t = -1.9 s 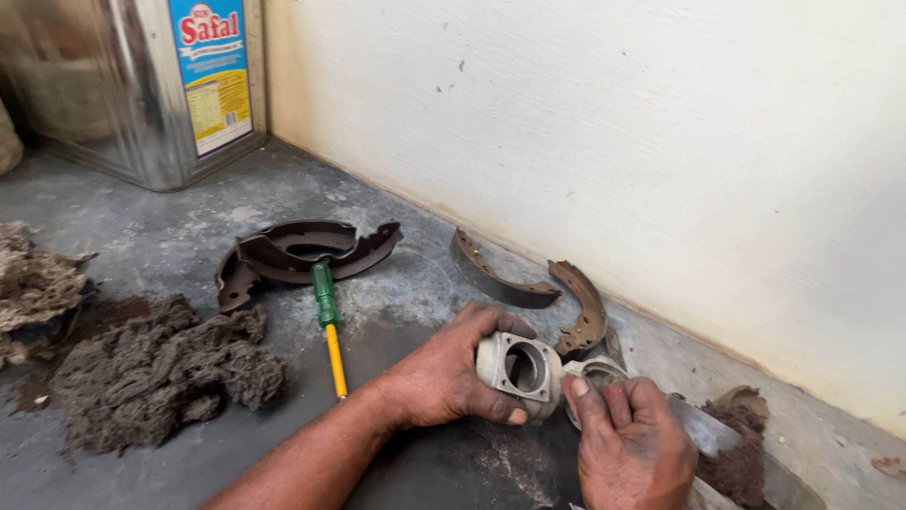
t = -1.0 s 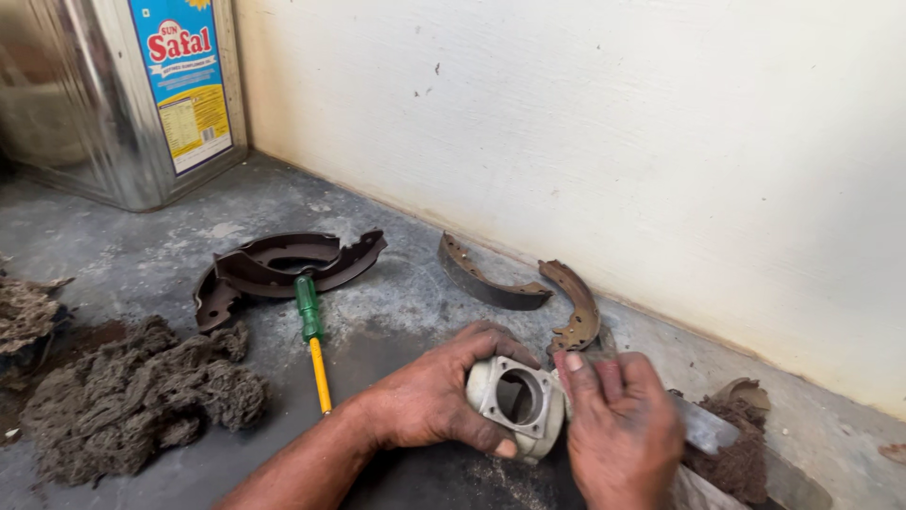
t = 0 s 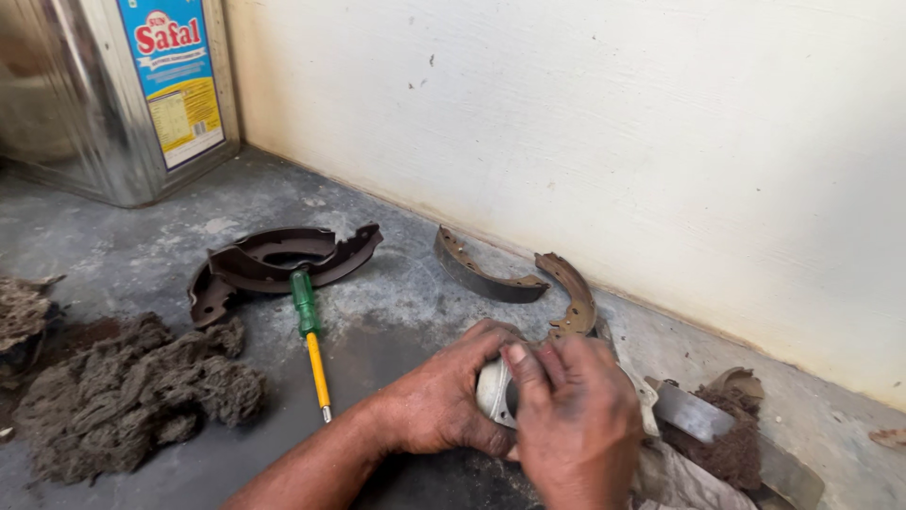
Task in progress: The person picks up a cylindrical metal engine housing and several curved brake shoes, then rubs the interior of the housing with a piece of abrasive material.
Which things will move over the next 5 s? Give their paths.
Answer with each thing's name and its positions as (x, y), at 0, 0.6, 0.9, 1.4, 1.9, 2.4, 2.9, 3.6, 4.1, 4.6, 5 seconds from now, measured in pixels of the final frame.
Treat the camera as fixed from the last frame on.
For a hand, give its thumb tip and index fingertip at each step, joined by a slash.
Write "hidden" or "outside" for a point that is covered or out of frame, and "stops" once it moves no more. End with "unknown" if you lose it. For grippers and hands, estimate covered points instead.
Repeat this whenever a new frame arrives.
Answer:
cylindrical metal housing with square flange: (501, 392) (507, 396) (519, 398) (514, 395) (503, 384) (514, 398) (519, 401) (519, 400) (517, 401) (512, 400) (491, 393)
folded red and green sandpaper: (548, 366) (565, 372) (586, 373) (572, 359) (533, 398) (592, 450) (630, 449) (588, 440) (584, 425) (573, 376) (530, 373)
left hand: (513, 461)/(530, 358) (520, 464)/(526, 362) (515, 459)/(527, 360) (519, 459)/(534, 357) (501, 461)/(533, 359) (509, 466)/(528, 360) (511, 466)/(531, 360) (515, 470)/(535, 367) (512, 467)/(534, 371) (510, 468)/(529, 362) (494, 458)/(524, 365)
right hand: (525, 355)/(549, 381) (535, 358)/(558, 391) (543, 349)/(562, 391) (529, 339)/(544, 363) (496, 382)/(535, 407) (566, 413)/(589, 461) (593, 404)/(605, 442) (568, 426)/(569, 431) (563, 399)/(574, 419) (550, 371)/(568, 397) (513, 359)/(541, 373)

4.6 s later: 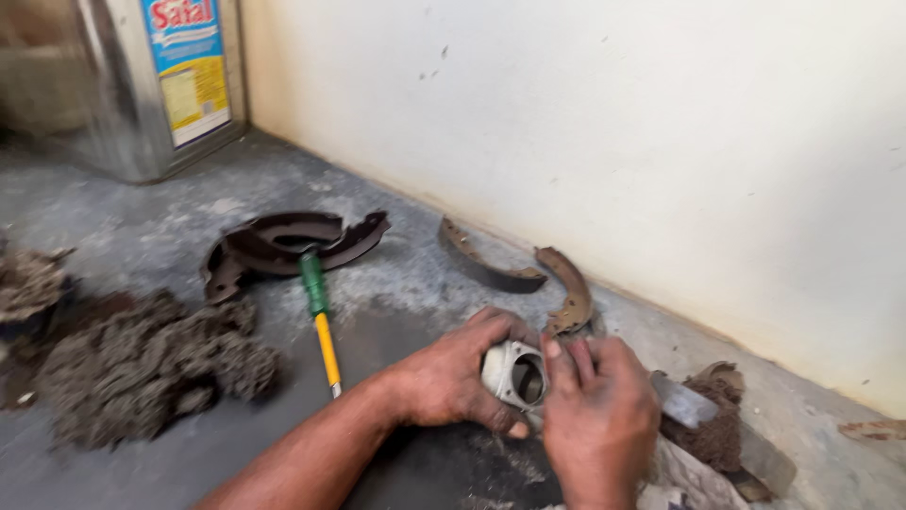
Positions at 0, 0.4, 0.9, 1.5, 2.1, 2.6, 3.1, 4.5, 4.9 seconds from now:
cylindrical metal housing with square flange: (520, 378) (499, 371) (500, 371) (516, 365) (517, 378) (528, 380) (530, 378) (521, 373) (521, 372)
folded red and green sandpaper: (576, 358) (537, 354) (540, 346) (533, 398) (574, 413) (648, 410) (598, 401) (524, 426) (527, 428)
right hand: (555, 353)/(570, 378) (523, 340)/(548, 354) (521, 340)/(544, 367) (508, 373)/(532, 392) (554, 397)/(562, 422) (638, 403)/(641, 390) (582, 396)/(588, 379) (553, 447)/(533, 396) (553, 446)/(527, 392)

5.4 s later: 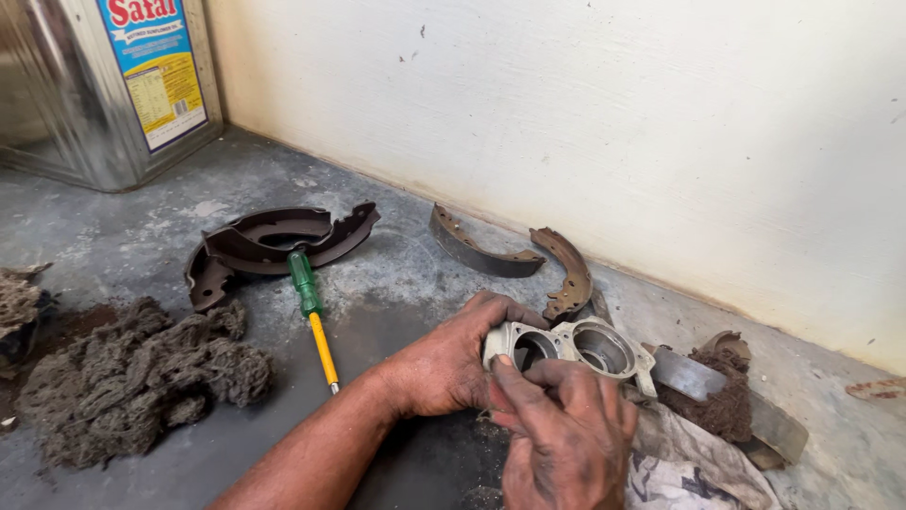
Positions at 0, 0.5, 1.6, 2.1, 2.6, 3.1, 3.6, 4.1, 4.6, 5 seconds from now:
cylindrical metal housing with square flange: (524, 350) (531, 362) (536, 362) (520, 357) (528, 358) (529, 358) (532, 361) (522, 364) (512, 368) (519, 360)
folded red and green sandpaper: (505, 415) (588, 415) (592, 345) (580, 347) (569, 349) (574, 355) (579, 357) (561, 355) stops
left hand: (528, 419)/(538, 321) (529, 424)/(542, 325) (536, 422)/(545, 321) (526, 419)/(533, 322) (520, 419)/(536, 322) (528, 419)/(539, 319) (535, 421)/(544, 327) (522, 414)/(536, 339) (516, 407)/(518, 339) (525, 420)/(532, 322)
right hand: (516, 412)/(499, 375) (568, 404)/(559, 379) (595, 352)/(595, 331) (556, 356)/(530, 323) (580, 351)/(566, 323) (578, 358)/(564, 329) (588, 366)/(573, 333) (576, 366)/(565, 329) (580, 373)/(569, 341) (578, 366)/(565, 336)

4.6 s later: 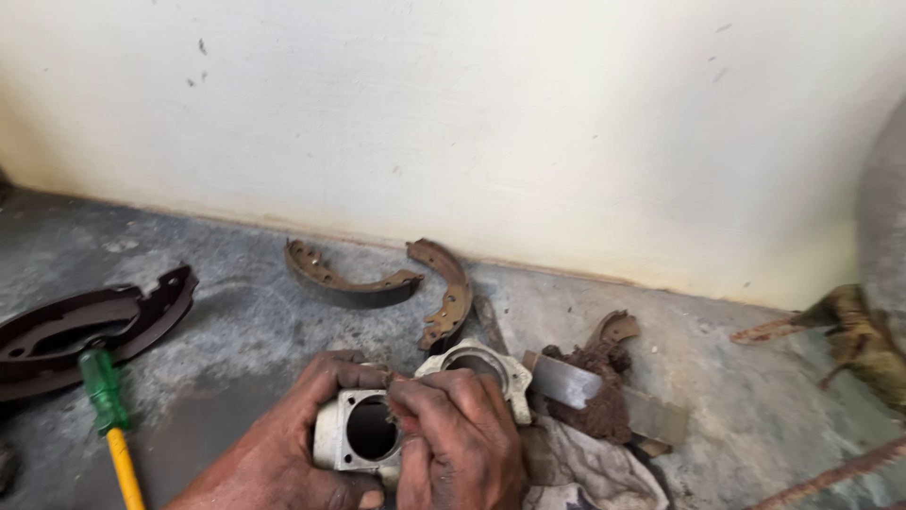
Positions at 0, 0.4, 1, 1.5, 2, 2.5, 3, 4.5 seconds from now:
folded red and green sandpaper: (402, 417) (389, 420) (416, 417) (428, 408) (409, 412) (421, 399) (426, 453) (412, 465)
left hand: (366, 482)/(371, 391) outside/(370, 376) outside/(376, 388) (376, 499)/(384, 380) (363, 499)/(373, 380) (363, 505)/(377, 382) outside/(373, 384) outside/(374, 390)
right hand: (423, 427)/(403, 394) (405, 431)/(386, 398) (424, 425)/(405, 390) (439, 421)/(414, 386) (427, 418)/(400, 381) (439, 412)/(422, 377) (428, 457)/(400, 423) (430, 472)/(399, 443)

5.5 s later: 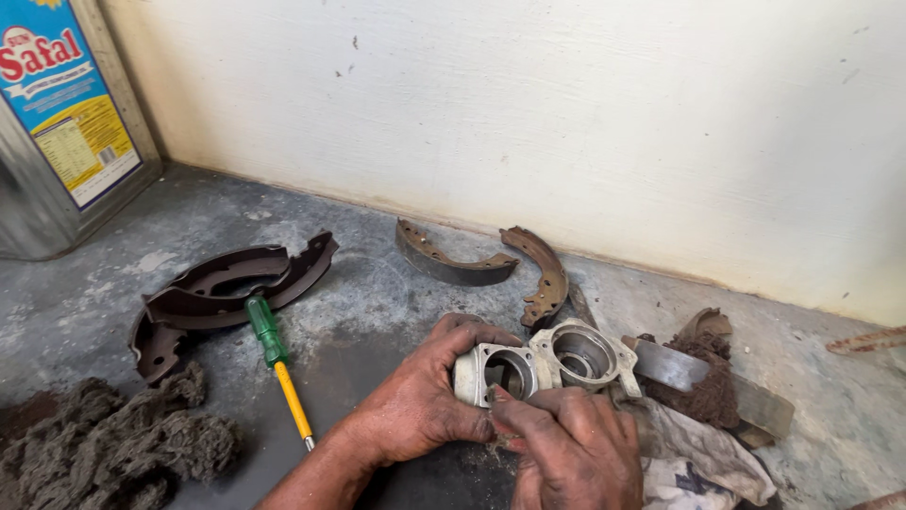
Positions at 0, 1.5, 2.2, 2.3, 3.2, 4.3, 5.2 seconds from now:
cylindrical metal housing with square flange: (495, 375) (498, 373) (497, 373) (498, 374) (501, 387) (496, 389) (482, 399)
folded red and green sandpaper: (505, 429) (527, 415) (525, 415) (511, 424) (572, 402) (568, 356) (597, 366)
left hand: (506, 446)/(517, 340) (516, 434)/(516, 339) (511, 437)/(511, 342) (513, 438)/(515, 343) (512, 449)/(524, 350) (504, 453)/(516, 350) (489, 450)/(493, 324)
right hand: (538, 436)/(505, 405) (554, 432)/(520, 394) (547, 440)/(515, 395) (543, 439)/(513, 397) (557, 400)/(557, 401) (551, 361)/(564, 384) (591, 372)/(591, 369)

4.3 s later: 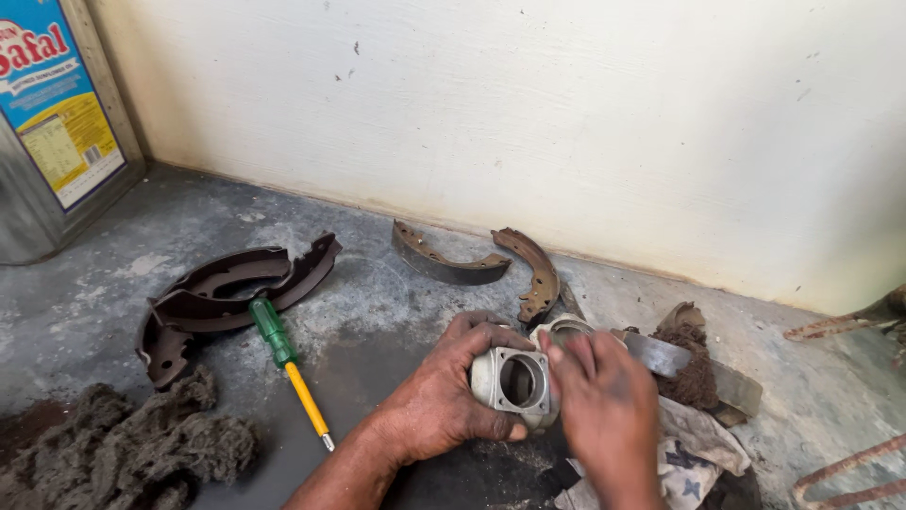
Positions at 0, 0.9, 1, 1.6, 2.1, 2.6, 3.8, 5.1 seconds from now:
cylindrical metal housing with square flange: (514, 382) (501, 392) (505, 392) (526, 390) (533, 399) (535, 398) (528, 406) (527, 409)
folded red and green sandpaper: (572, 350) (595, 359) (604, 364) (581, 401) (548, 404) (566, 385) (567, 403) (562, 401)
left hand: (526, 440)/(529, 345) (511, 438)/(506, 322) (509, 437)/(493, 306) (527, 397)/(522, 332) (535, 413)/(529, 339) (536, 452)/(532, 328) (527, 465)/(539, 334) (527, 472)/(537, 336)
right hand: (557, 355)/(568, 377) (590, 364)/(589, 362) (600, 367)/(606, 348) (572, 392)/(577, 380) (565, 407)/(563, 390) (572, 383)/(556, 370) (577, 427)/(545, 371) (580, 415)/(544, 371)

